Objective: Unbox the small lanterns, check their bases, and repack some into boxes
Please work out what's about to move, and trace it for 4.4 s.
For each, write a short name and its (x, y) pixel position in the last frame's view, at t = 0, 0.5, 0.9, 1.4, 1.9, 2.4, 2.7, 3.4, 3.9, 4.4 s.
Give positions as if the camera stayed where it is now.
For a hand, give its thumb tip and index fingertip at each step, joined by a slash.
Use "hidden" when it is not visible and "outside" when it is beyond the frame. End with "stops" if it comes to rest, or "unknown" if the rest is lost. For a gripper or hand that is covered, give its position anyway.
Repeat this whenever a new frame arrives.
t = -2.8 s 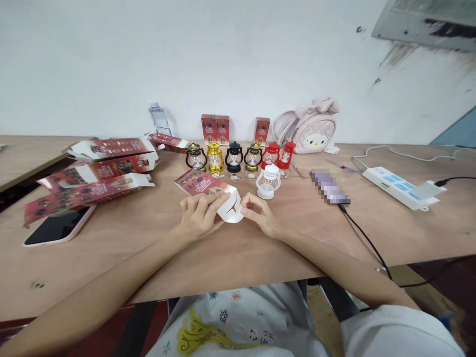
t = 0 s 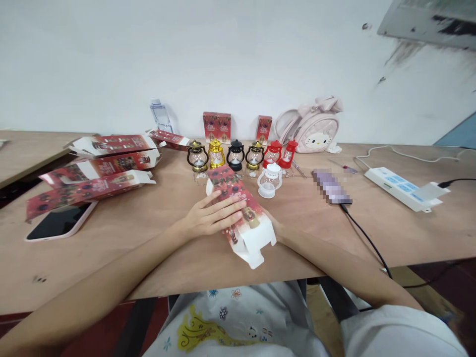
red lantern box: (239, 209) (241, 208) (234, 199) (142, 147) (135, 106) (130, 130) stops
white lantern: (269, 181) (269, 181) (269, 181) (269, 181) (269, 181) (269, 181) (269, 181) (251, 194) (239, 192) (234, 188)
left hand: (229, 218)/(242, 218) (233, 218)/(249, 211) (221, 206)/(235, 199) (171, 156)/(151, 145) (156, 119)/(158, 106) (181, 158)/(188, 153) (227, 205)/(232, 202) (240, 209)/(241, 194) (237, 199)/(229, 194) (233, 196)/(222, 191)

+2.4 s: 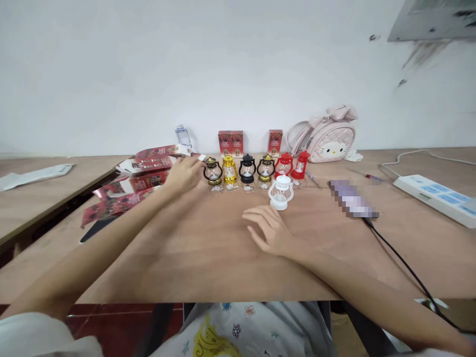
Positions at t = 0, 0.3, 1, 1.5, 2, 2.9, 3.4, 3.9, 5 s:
white lantern: (280, 193) (280, 193) (262, 205) (250, 203) (245, 200) (243, 212) (243, 211) (227, 192) (198, 186)
thin wire lantern handle: hidden hidden hidden hidden hidden (260, 211) (261, 209) (265, 206) (209, 221)
left hand: (199, 173)/(205, 168) (240, 216)/(244, 214) (251, 221)/(252, 206) (249, 211)/(241, 205) (245, 207)/(235, 203) (234, 196)/(233, 208) (234, 194)/(232, 207) (213, 183)/(222, 188) (188, 184)/(194, 188)
right hand: (252, 228)/(243, 218) (273, 195)/(273, 175) (263, 202)/(273, 187) (265, 201)/(267, 197) (263, 202)/(265, 200) (263, 203)/(262, 209) (263, 204)/(268, 208) (271, 194)/(270, 199) (213, 225)/(207, 222)

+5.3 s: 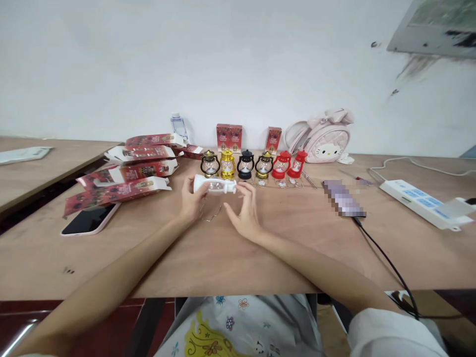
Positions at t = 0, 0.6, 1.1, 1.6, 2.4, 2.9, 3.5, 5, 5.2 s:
white lantern: (215, 185) (241, 202) (241, 199) (240, 198) (245, 202) (246, 204) (239, 200) (240, 204) (239, 204)
left hand: (210, 183)/(201, 181) (234, 208)/(236, 204) (229, 202)/(231, 202) (222, 194)/(221, 198) (219, 206)/(218, 205) (237, 208)/(235, 201) (233, 202)/(233, 197) (233, 202)/(232, 204) (232, 201)/(233, 204)
right hand: (227, 205)/(233, 186) (241, 209)/(242, 198) (254, 201)/(252, 191) (253, 189)/(251, 188) (256, 181)/(251, 190) (259, 182)/(250, 190) (251, 185)/(240, 195) (250, 190)/(250, 195) (250, 190)/(250, 195)

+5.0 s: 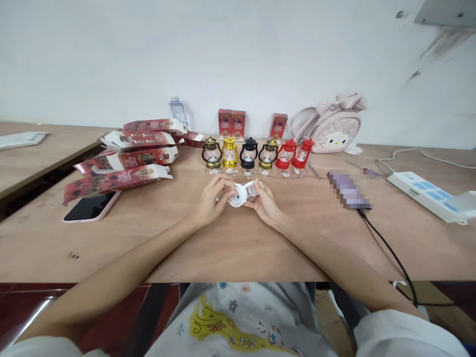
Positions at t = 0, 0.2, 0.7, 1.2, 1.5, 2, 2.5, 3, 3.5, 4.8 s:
small white battery cover: hidden hidden hidden hidden hidden (231, 190) (214, 199) stops
left hand: (236, 191)/(235, 193) (235, 190)/(235, 193) (236, 193)/(236, 189) (238, 193)/(236, 190) (238, 193)/(236, 192) (236, 190)/(231, 190) (219, 196)/(214, 197) (214, 213)/(220, 200) (224, 203)/(220, 195) (235, 197)/(233, 196)
right hand: (254, 179)/(253, 185) (254, 179)/(253, 185) (256, 177)/(252, 184) (256, 177)/(253, 185) (255, 178)/(253, 185) (259, 174)/(253, 182) (262, 172)/(253, 181) (261, 173)/(252, 181) (260, 173)/(251, 181) (257, 177)/(253, 184)

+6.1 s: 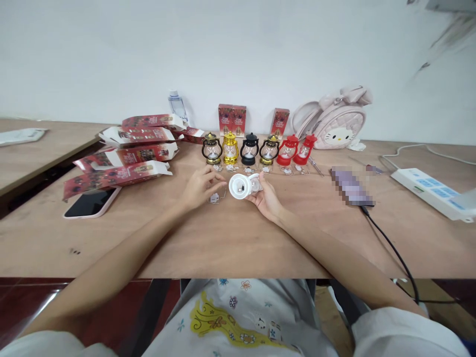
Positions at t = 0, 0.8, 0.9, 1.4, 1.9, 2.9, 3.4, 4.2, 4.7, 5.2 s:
white lantern: (244, 185) (249, 185) (245, 187) (255, 181) (255, 181) (212, 166) (213, 161) stops
left hand: (226, 183)/(225, 182) (232, 189)/(241, 193) (229, 189)/(240, 192) (225, 191)/(234, 188) (213, 194)/(228, 179) (219, 185)/(219, 187) (199, 167)/(205, 168) (216, 185)/(220, 188) (217, 184)/(221, 188) (220, 186)/(223, 191)
right hand: (259, 170)/(253, 179) (257, 176)/(263, 175) (251, 182)/(260, 176) (264, 172)/(269, 174) (264, 172)/(269, 175) (209, 162)/(212, 150) (222, 147)/(222, 136) (281, 119)/(285, 100) (280, 126)/(285, 112) (278, 127)/(285, 112)

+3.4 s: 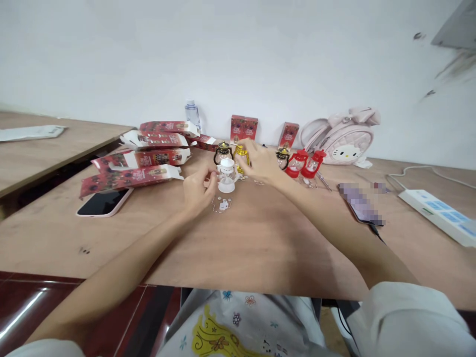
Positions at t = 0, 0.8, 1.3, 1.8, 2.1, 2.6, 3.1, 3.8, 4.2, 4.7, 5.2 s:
red lantern box: (289, 135) (289, 135) (289, 134) (297, 136) (307, 91) (271, 187) (260, 192) (262, 197) (262, 191) (261, 188) (257, 184)
left hand: (214, 174)/(219, 175) (230, 193)/(233, 196) (232, 192)/(236, 197) (235, 194)/(237, 199) (235, 191)/(238, 192) (240, 187)/(240, 179) (237, 184)/(233, 180) (242, 194)/(233, 188) (234, 185)/(232, 189) (232, 182)/(230, 190) (229, 178)/(231, 188)
right hand: (238, 157)/(238, 146) (292, 132)/(296, 115) (290, 139)/(295, 126) (289, 140)/(296, 126) (300, 105)/(315, 95) (284, 189)/(279, 181) (277, 201)/(274, 183) (279, 202)/(285, 187) (287, 193)/(284, 185) (288, 191)/(286, 181) (288, 198)/(279, 194)

